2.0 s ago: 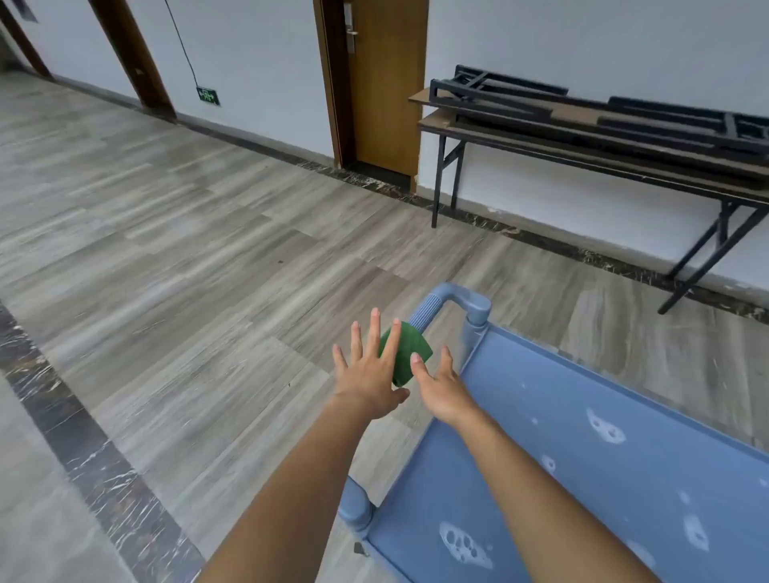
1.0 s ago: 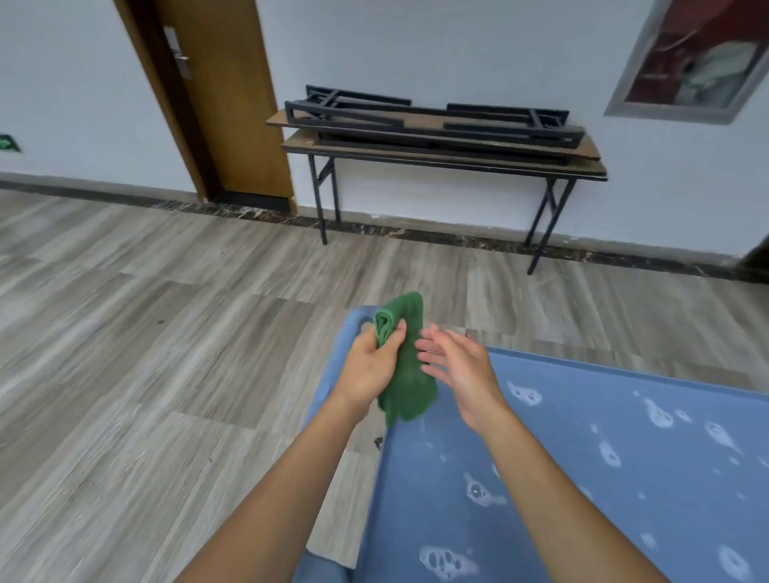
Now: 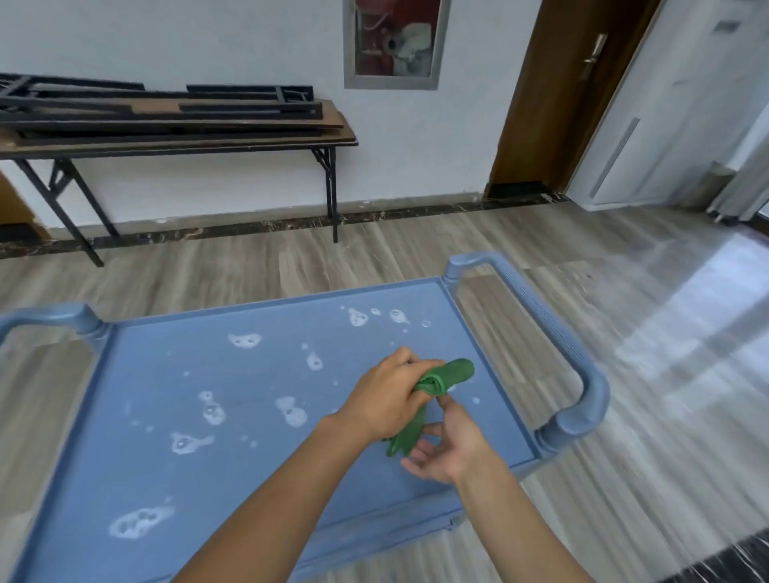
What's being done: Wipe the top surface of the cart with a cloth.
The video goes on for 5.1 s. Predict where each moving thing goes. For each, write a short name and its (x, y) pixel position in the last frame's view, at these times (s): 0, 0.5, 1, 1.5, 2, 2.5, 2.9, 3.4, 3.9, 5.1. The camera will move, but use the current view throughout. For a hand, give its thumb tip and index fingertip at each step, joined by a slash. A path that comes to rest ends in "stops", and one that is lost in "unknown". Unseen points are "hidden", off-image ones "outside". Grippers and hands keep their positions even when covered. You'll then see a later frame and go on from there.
green cloth: (428, 394) (497, 419) (481, 410) (473, 406) (475, 408) (471, 405) (447, 337) (431, 306) (478, 403) (410, 313)
left hand: (430, 383)/(448, 362) (494, 399)/(499, 394) (461, 380)/(435, 358) (432, 445)/(416, 421) (426, 416)/(401, 393) (378, 354)/(360, 337) (385, 362)/(364, 334) stops
right hand: (431, 383)/(405, 418) (513, 417)/(532, 393) (498, 433)/(511, 402) (457, 411)/(457, 385) (458, 414)/(456, 389) (457, 410)/(455, 384) (433, 335)/(435, 315) (419, 305)/(418, 288) (466, 407)/(463, 391) (393, 314)/(393, 293)

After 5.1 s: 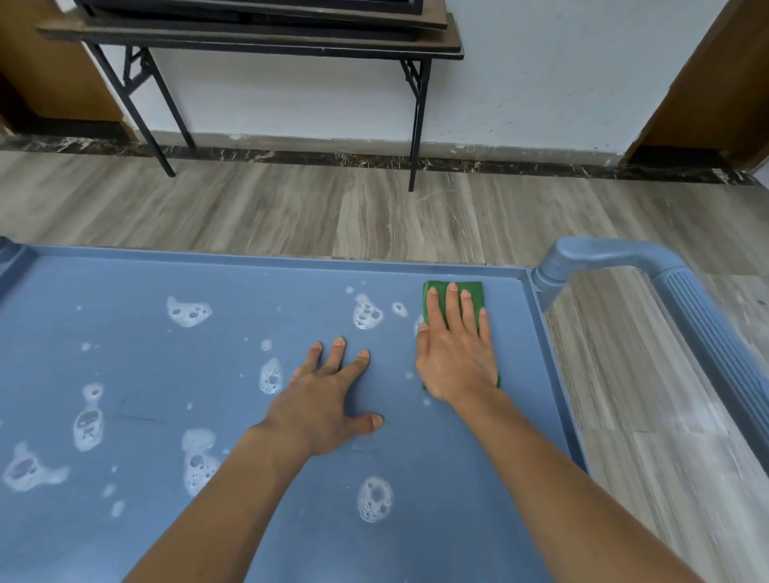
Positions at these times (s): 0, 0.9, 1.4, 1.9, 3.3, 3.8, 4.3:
green cloth: (457, 332) (454, 567) (457, 307) (432, 434) (402, 378) (385, 567) (384, 480)
left hand: (382, 416)/(366, 345) (374, 415)/(365, 348) (371, 410)/(367, 345) (370, 413)/(365, 344) (361, 407)/(363, 349) (331, 353)/(356, 323) (322, 269)/(331, 252)
right hand: (427, 325)/(437, 287) (423, 569)/(429, 502) (435, 298)/(443, 265) (404, 446)/(407, 391) (376, 383)/(379, 336) (373, 557)/(374, 524) (356, 477)/(358, 421)

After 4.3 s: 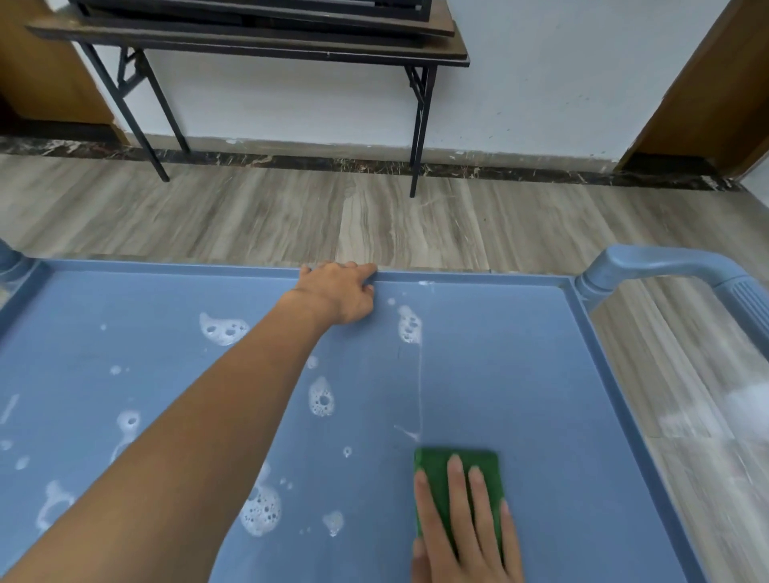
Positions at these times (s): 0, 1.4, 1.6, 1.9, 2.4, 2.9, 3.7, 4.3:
green cloth: (460, 519) outside (435, 553) (433, 369) (405, 326) (380, 518) (422, 369) (365, 315)
left hand: (364, 285)/(369, 266) (341, 288)/(367, 258) (339, 286)/(368, 260) (341, 283)/(368, 261) (336, 289)/(360, 259) (329, 286)/(356, 262) (283, 272)/(293, 255) (285, 276)/(293, 252)
right hand: (428, 516)/(423, 453) outside/(465, 567) (408, 570)/(401, 512) (405, 371)/(409, 328) (377, 335)/(378, 297) (344, 558)/(339, 499) (405, 362)/(408, 319) (345, 316)/(341, 278)

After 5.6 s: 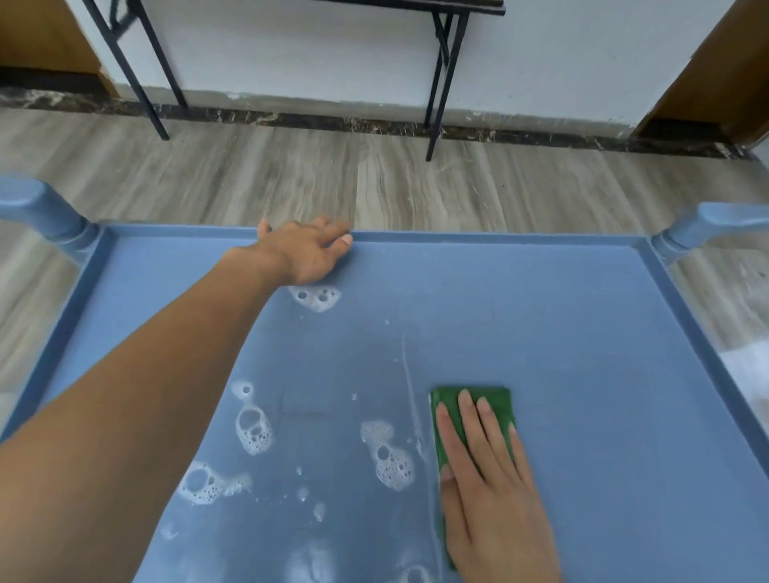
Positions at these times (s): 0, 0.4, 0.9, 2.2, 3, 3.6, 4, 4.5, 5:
green cloth: (477, 466) (438, 281) (418, 396) (386, 278) (403, 568) (351, 296) (338, 298) (357, 569) (328, 437)
left hand: (346, 237)/(346, 222) (335, 242)/(343, 216) (333, 244)/(341, 213) (304, 242)/(319, 214) (301, 250)/(318, 218) (286, 255)/(318, 220) (257, 252)/(286, 216) stops
right hand: (455, 476)/(447, 412) (417, 278)/(412, 239) (408, 418)/(377, 372) (366, 279)/(355, 244) outside/(364, 545) (321, 297)/(321, 254) (318, 306)/(309, 269) outside/(324, 537) (283, 445)/(297, 381)

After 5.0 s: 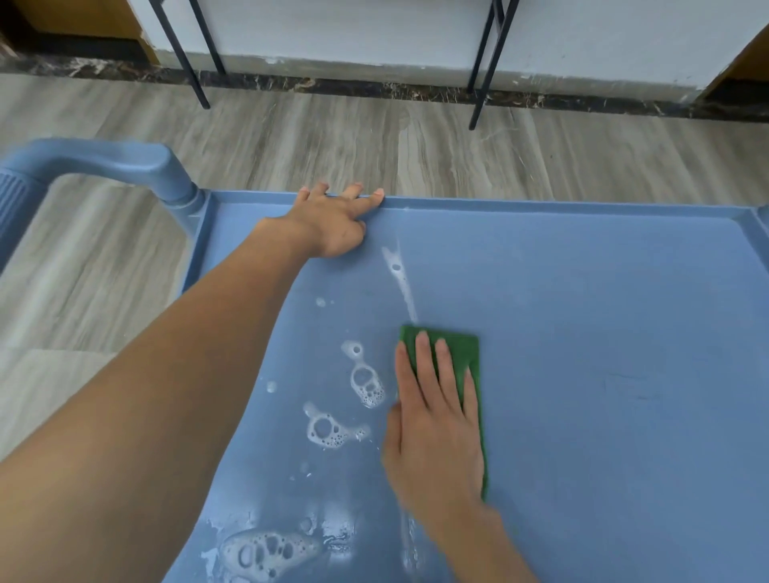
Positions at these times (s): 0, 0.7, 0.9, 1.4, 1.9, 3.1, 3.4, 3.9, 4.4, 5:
green cloth: (442, 403) (423, 286) (438, 385) (432, 548) (407, 262) (436, 559) (310, 550) (176, 534) (249, 489) (471, 516)
left hand: (355, 222)/(378, 191) (323, 230)/(337, 194) (325, 226)/(326, 184) (324, 224)/(323, 190) (322, 222)/(324, 184) (323, 226)/(323, 187) (325, 226)/(325, 188) (324, 221)/(324, 185) (319, 220)/(322, 185) (328, 220)/(331, 185)
right hand: (402, 408)/(406, 349) (395, 296)/(389, 252) (412, 401)/(406, 349) (390, 555)/(397, 477) (377, 263)/(377, 219) outside/(405, 501) (256, 578)/(269, 502) (79, 571)/(134, 499) (206, 534)/(200, 481) (464, 546)/(456, 488)

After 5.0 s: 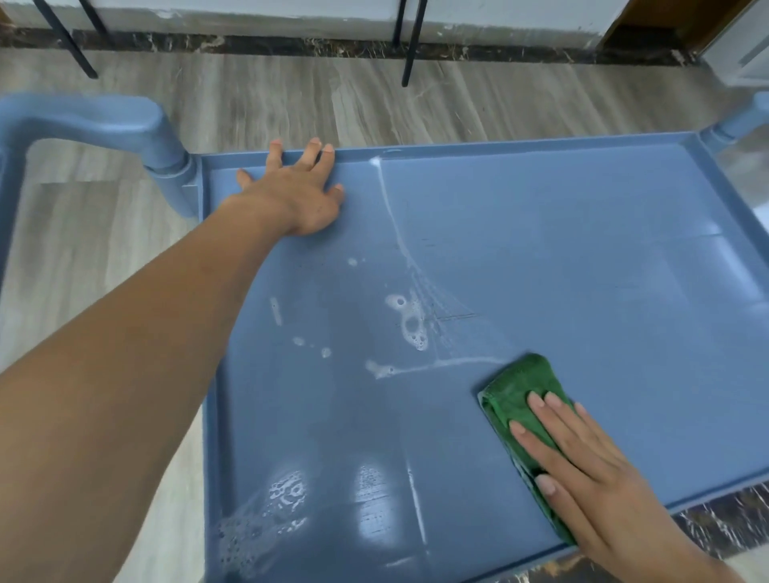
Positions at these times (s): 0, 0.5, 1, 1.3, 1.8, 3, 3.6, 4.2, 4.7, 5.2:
green cloth: (541, 439) (573, 406) (396, 349) (309, 357) (547, 307) (407, 180) (312, 212) (379, 247) (298, 222) (258, 436)
left hand: (337, 186)/(328, 148) (339, 185)/(327, 146) (336, 182)/(327, 145) (333, 182)/(326, 143) (323, 175)/(317, 136) (292, 165)/(294, 131) (270, 121)/(272, 127) (201, 255)/(202, 207) (219, 269)/(196, 219) (234, 430)/(183, 353)
right hand: (541, 464)/(520, 419) (575, 412)/(587, 375) (364, 371)/(394, 327) (294, 386)/(298, 342) (542, 323)/(556, 297) (393, 191)/(412, 161) (323, 235)/(299, 204) (392, 262)/(389, 230) (310, 243)/(291, 211) (288, 456)/(240, 431)

